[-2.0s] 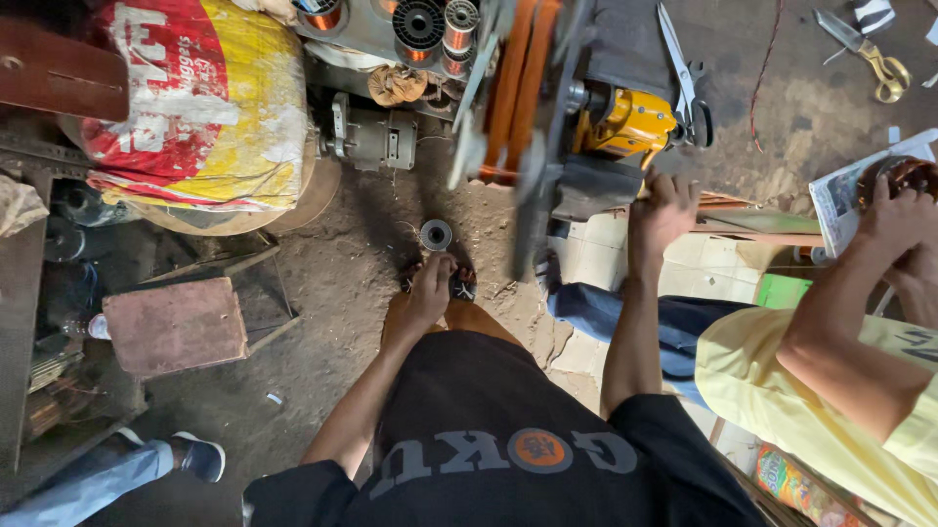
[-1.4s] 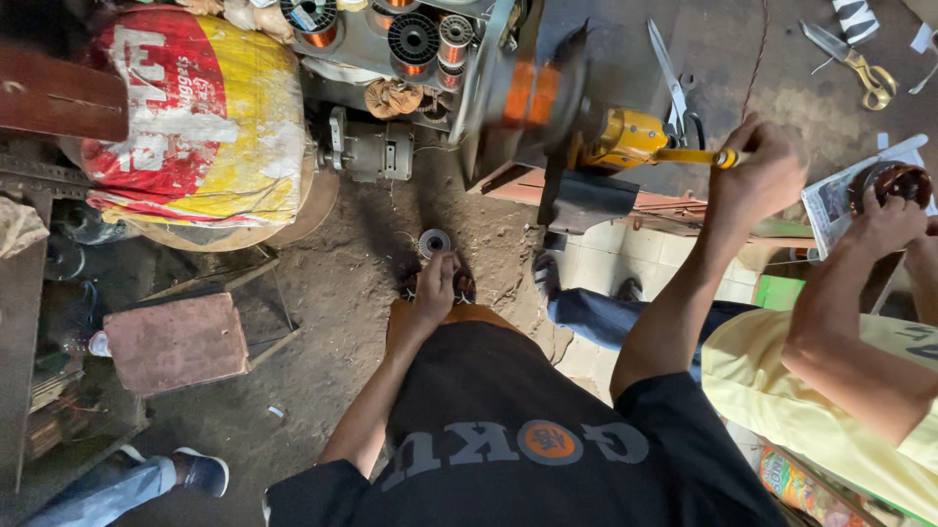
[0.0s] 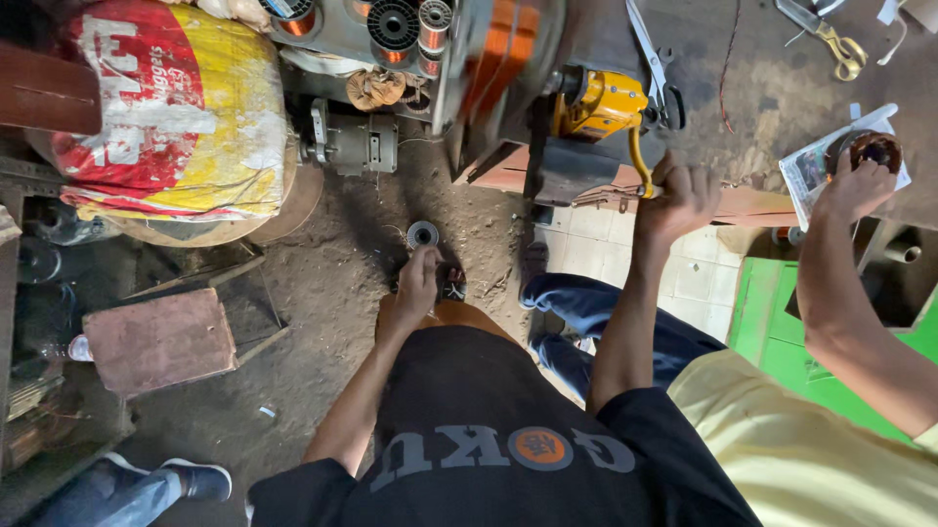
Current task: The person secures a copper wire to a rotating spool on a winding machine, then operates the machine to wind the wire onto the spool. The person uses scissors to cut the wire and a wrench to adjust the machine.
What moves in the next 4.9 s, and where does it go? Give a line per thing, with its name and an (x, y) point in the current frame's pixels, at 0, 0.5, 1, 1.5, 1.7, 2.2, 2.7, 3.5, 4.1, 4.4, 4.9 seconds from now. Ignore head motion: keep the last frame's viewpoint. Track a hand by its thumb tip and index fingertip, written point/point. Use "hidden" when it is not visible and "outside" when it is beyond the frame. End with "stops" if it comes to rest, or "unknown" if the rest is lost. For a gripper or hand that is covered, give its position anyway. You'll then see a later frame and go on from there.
yellow crank handle: (639, 161) (681, 115) (645, 77) (626, 143) (639, 152) (679, 99) (641, 110) (666, 144) (647, 79) (623, 114) (664, 156)
winding spool with copper coils: (503, 56) (497, 72) (490, 58) (503, 55) (493, 49) (492, 85) (500, 41) (496, 52) (493, 58) (490, 46) (505, 91)
right hand: (673, 150)/(668, 184) (740, 53)/(728, 90) (649, 78)/(657, 75) (637, 161)/(636, 166) (666, 149)/(667, 177) (737, 33)/(727, 69) (639, 103)/(646, 99) (731, 120)/(715, 143) (659, 77)/(663, 77) (630, 136)/(630, 134) (713, 148)/(703, 169)

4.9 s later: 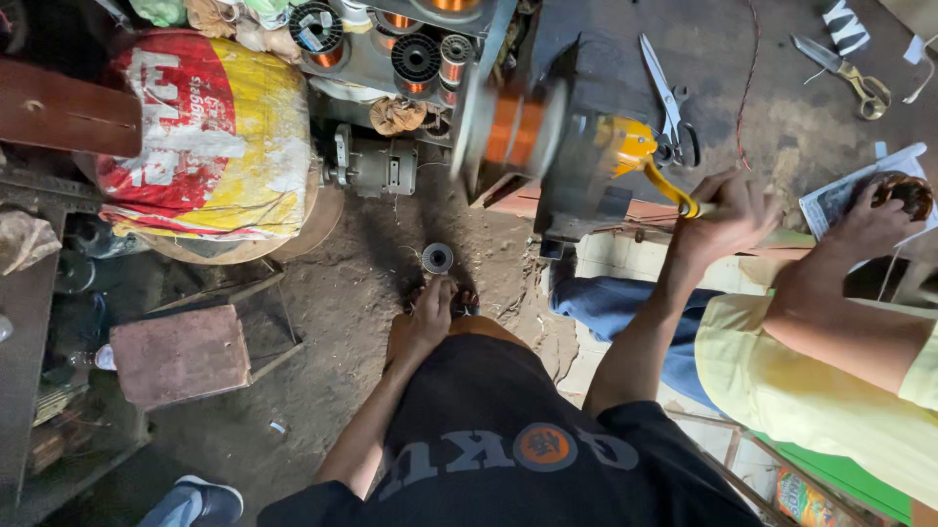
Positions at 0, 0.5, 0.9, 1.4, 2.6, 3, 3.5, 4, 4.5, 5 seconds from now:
yellow crank handle: (667, 187) (661, 127) (634, 167) (645, 202) (632, 173) (630, 180) (651, 201) (670, 170) (672, 142) (660, 133)
winding spool with copper coils: (514, 129) (507, 109) (497, 100) (498, 121) (494, 120) (502, 118) (494, 127) (496, 111) (494, 118) (501, 117)
left hand: (447, 286)/(451, 286) (445, 285)/(450, 284) (443, 283)/(447, 284) (444, 277)/(448, 279) (446, 277)/(450, 274) (448, 272)/(452, 273) (447, 271)/(451, 271) (446, 267)/(450, 269) (448, 266)/(453, 267) (453, 265)/(457, 268)
right hand: (714, 179)/(705, 200) (683, 108)/(690, 100) (632, 176)/(635, 169) (682, 197)/(677, 223) (631, 174)/(639, 173) (617, 221)/(630, 211) (680, 213)/(695, 203) (710, 162)/(700, 148) (700, 140)/(679, 108) (677, 119)/(664, 104)

